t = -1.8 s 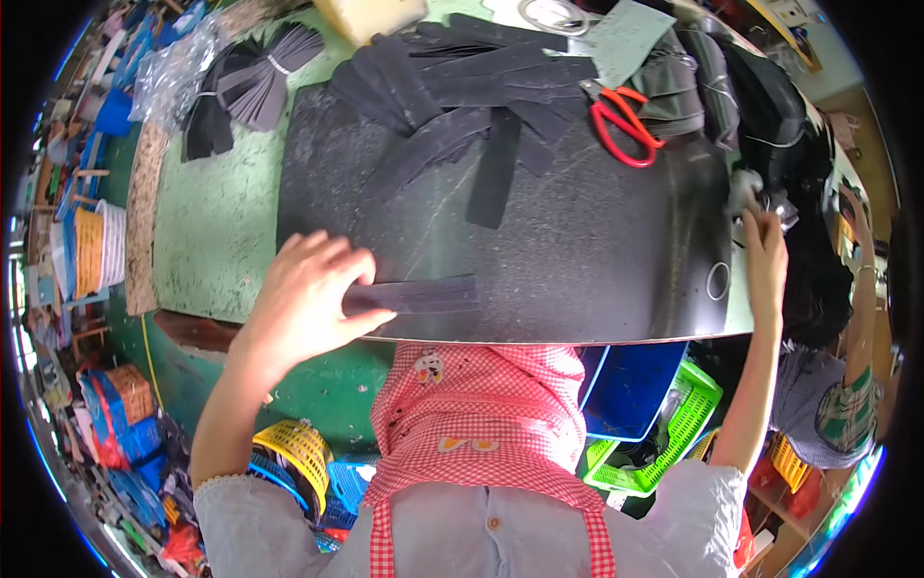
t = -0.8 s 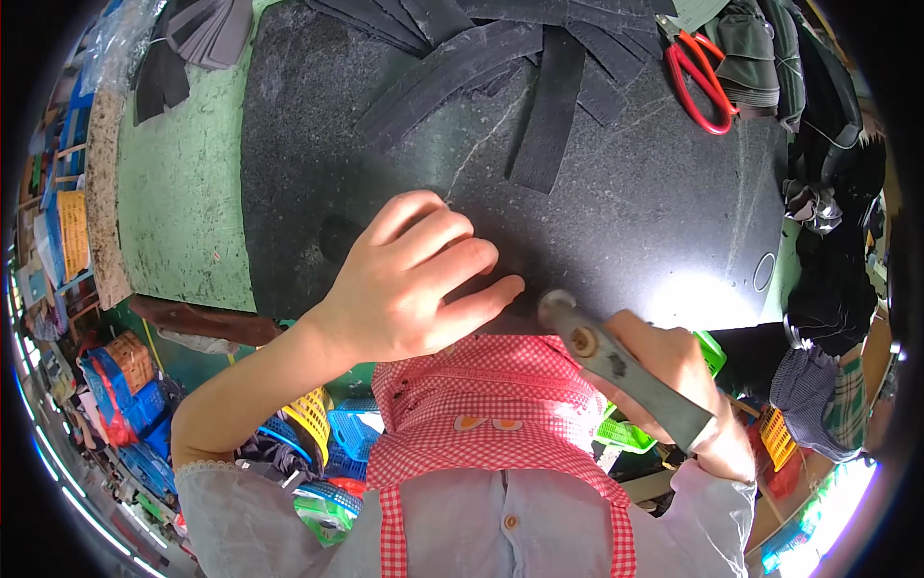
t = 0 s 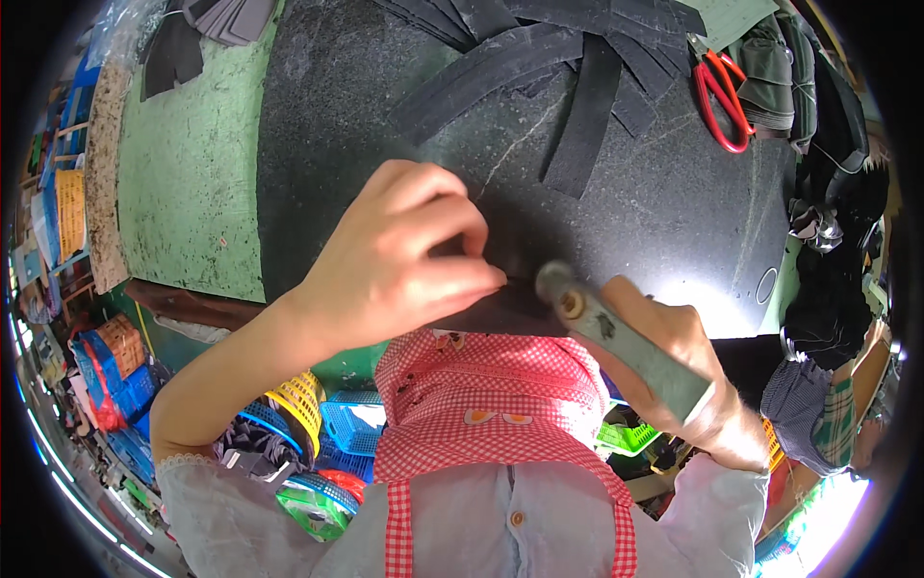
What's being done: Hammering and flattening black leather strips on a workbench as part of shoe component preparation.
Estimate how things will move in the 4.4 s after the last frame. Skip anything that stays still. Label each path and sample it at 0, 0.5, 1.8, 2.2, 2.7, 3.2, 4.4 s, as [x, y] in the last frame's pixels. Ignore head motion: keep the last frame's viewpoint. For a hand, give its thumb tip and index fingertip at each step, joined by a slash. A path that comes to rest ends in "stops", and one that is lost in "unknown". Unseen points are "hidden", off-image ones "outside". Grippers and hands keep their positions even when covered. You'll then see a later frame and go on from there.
metal cobbler's hammer with wooden handle: [614, 335] [584, 328] [486, 277] [447, 292] [451, 249] [443, 256] [456, 289]
black leather strip: [453, 251] [422, 226] [373, 237] [366, 234] [369, 245] [376, 253] [406, 285]
left hand: [463, 293]/[492, 273] [425, 279]/[452, 259] [356, 253]/[365, 233] [350, 243]/[348, 215] [351, 251]/[349, 229] [357, 254]/[353, 226] [379, 268]/[373, 253]
right hand: [584, 336]/[598, 324] [551, 341]/[565, 323] [456, 276]/[474, 258] [431, 283]/[442, 262] [416, 276]/[428, 253] [413, 276]/[423, 255] [437, 279]/[454, 257]

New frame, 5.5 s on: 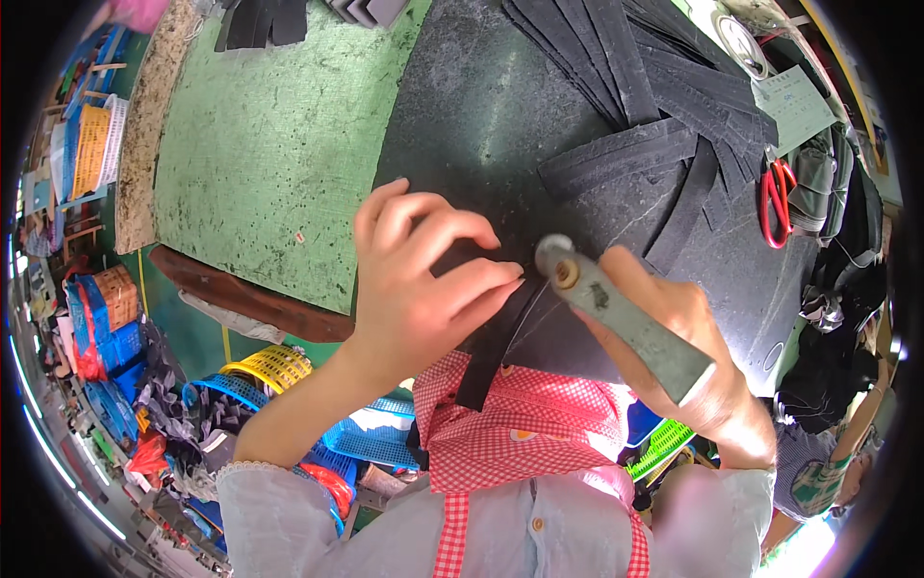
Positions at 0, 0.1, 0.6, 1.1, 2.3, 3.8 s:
metal cobbler's hammer with wooden handle: [609, 309] [637, 322] [612, 310] [612, 309] [630, 352] [531, 326]
black leather strip: [511, 318] [509, 320] [500, 315] [515, 305] [539, 298] [445, 283]
left hand: [497, 284]/[504, 273] [503, 283]/[510, 277] [503, 287]/[512, 279] [493, 290]/[506, 280] [495, 300]/[515, 292] [412, 288]/[427, 274]
right hand: [585, 313]/[598, 295] [595, 305]/[611, 285] [586, 313]/[606, 299] [592, 323]/[609, 297] [604, 340]/[620, 319] [511, 315]/[535, 300]

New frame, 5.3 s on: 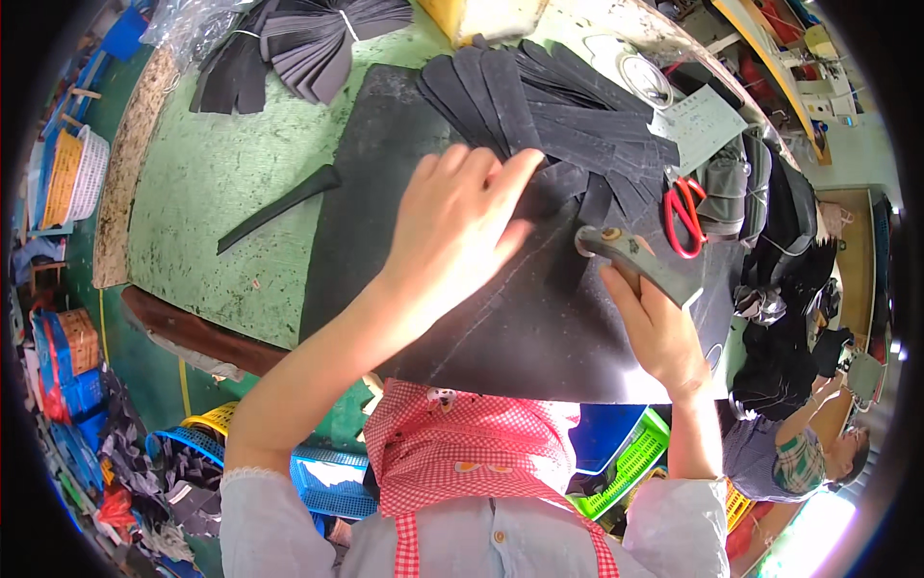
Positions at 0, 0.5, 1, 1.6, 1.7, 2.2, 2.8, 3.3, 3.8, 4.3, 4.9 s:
metal cobbler's hammer with wooden handle: [635, 259] [626, 266] [633, 250] [579, 399] [548, 426] [555, 412] [529, 392] [482, 397] [450, 393] [413, 371] [402, 351]
black leather strip: [541, 188] [540, 186] [449, 252] [441, 311] [428, 315] [444, 343] [433, 324] [425, 332] [390, 325] [358, 321] [333, 319]
left hand: [514, 222]/[528, 160] [505, 213]/[522, 167] [415, 292]/[443, 235] [448, 351]/[453, 326] [446, 359]/[455, 332] [451, 352]/[478, 345] [426, 353]/[452, 339] [397, 347]/[413, 332] [360, 336]/[376, 320] [335, 331]/[348, 311] [317, 324]/[326, 302]
right hand: [608, 274]/[602, 250] [597, 284]/[594, 263] [603, 275]/[601, 250] [557, 405]/[574, 387] [540, 418]/[549, 402] [544, 406]/[550, 391] [516, 396]/[528, 372] [481, 382]/[496, 363] [443, 380]/[455, 358] [405, 363]/[416, 343] [391, 355]/[400, 332]

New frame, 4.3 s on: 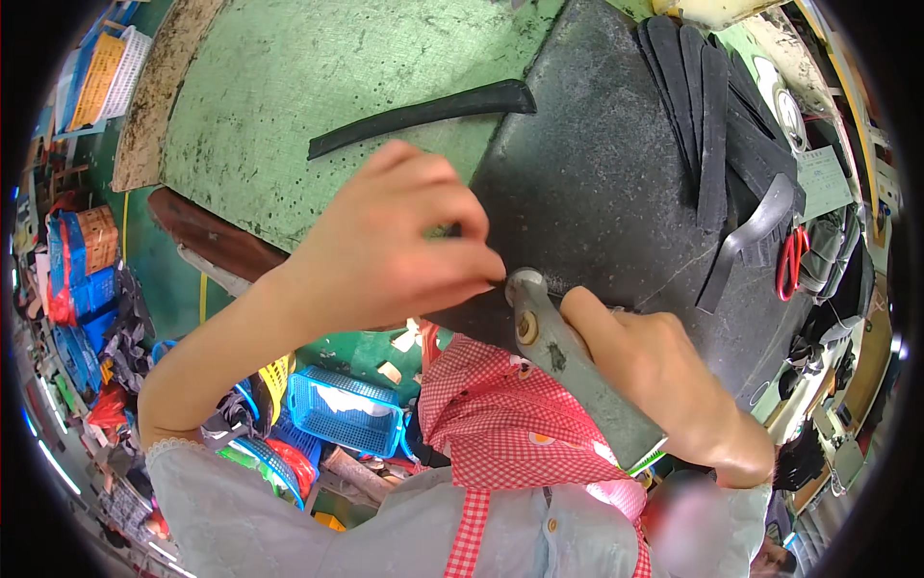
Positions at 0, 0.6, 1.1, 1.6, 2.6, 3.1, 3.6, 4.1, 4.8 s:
metal cobbler's hammer with wooden handle: [566, 361] [560, 336] [536, 315] [629, 419] [674, 349] [662, 351] [646, 362] [652, 379] [666, 372]
black leather strip: [502, 285] [471, 276] [474, 312] [580, 347] [588, 336] [581, 335] [580, 342] [578, 343] [599, 306]
left hand: [453, 285]/[485, 266] [430, 272]/[461, 250] [437, 302]/[446, 293] [575, 313]/[601, 310] [550, 304]/[586, 297] [548, 311]/[570, 301] [551, 317]/[568, 303] [550, 322]/[568, 317] [571, 319]/[601, 313]
right hand: [558, 350]/[577, 329] [543, 337]/[561, 313] [520, 313]/[528, 289] [621, 410]/[636, 393] [652, 347]/[668, 339] [640, 351]/[657, 337] [630, 354]/[650, 339] [637, 355]/[659, 346] [656, 369]/[672, 353]

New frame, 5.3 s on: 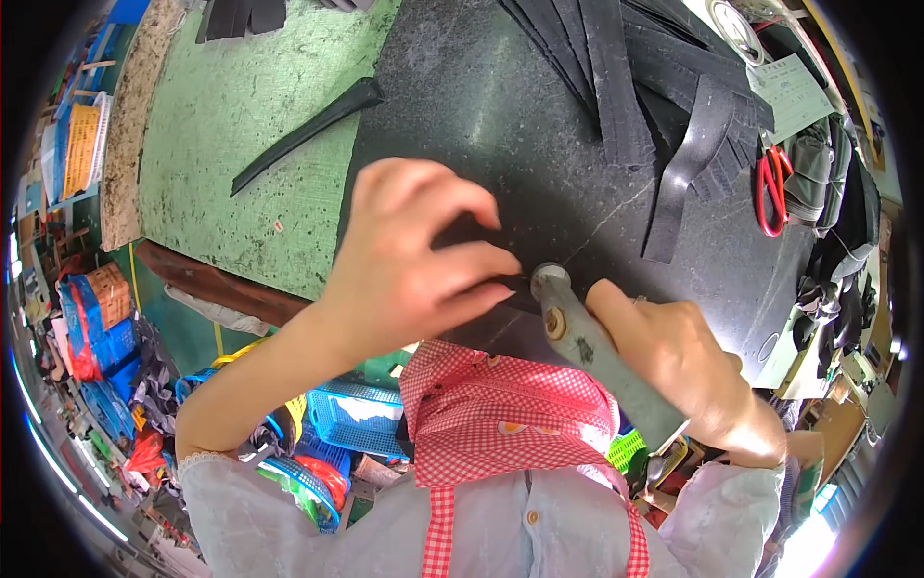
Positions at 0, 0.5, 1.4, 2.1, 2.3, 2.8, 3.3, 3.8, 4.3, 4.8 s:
metal cobbler's hammer with wooden handle: [591, 354] [561, 364] [515, 320] [451, 311] [425, 321] [551, 209] [758, 202] [754, 189] [653, 401] [643, 388]
black leather strip: [517, 283] [495, 292] [426, 282] [375, 272] [372, 283] [356, 236] [320, 123] stops
black leather strip: [683, 165] [683, 165] [683, 165] [683, 165] [683, 165] [683, 165] [685, 161] [585, 269] [530, 280] [535, 294]
left hand: [479, 290]/[500, 275] [451, 291]/[475, 277] [391, 277]/[407, 268] [358, 276]/[362, 257] [357, 298]/[365, 287] [380, 257]/[400, 232] [669, 137]/[713, 102] [548, 296]/[563, 299] [532, 325]/[578, 292] [543, 307]/[576, 301]
right hand: [588, 330]/[608, 316] [559, 343]/[581, 318] [493, 321]/[510, 292] [444, 311]/[451, 282] [427, 307]/[435, 280] [510, 257]/[507, 222] [724, 210]/[724, 179] [724, 207]/[723, 182] [643, 380]/[661, 368] [633, 379]/[643, 363]

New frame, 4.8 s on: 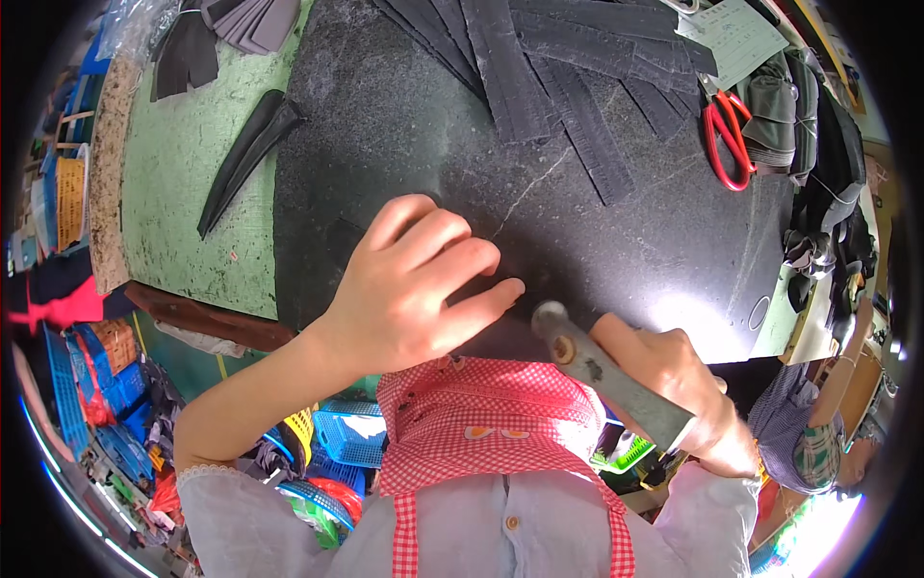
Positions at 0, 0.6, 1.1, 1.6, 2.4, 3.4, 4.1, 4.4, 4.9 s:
metal cobbler's hammer with wooden handle: [601, 376] [570, 368] [518, 360] [476, 358] [522, 385] [533, 333] [452, 360] [423, 358] [387, 337]
black leather strip: [469, 289] [455, 273] [443, 284] [406, 280] [454, 290] [438, 296] [395, 288] [366, 289] [345, 291]
left hand: [483, 302]/[511, 291] [450, 302]/[475, 284] [414, 297]/[433, 277] [382, 298]/[390, 279] [426, 283]/[426, 267] [408, 292]/[430, 284] [360, 300]/[371, 283] [343, 294]/[347, 276] [325, 297]/[326, 285]
right hand: [587, 367]/[597, 349] [564, 351]/[578, 324] [514, 333]/[544, 320] [471, 333]/[489, 316] [512, 374]/[522, 346] [514, 340]/[525, 320] [449, 331]/[468, 313] [416, 334]/[435, 311] [382, 325]/[397, 299]

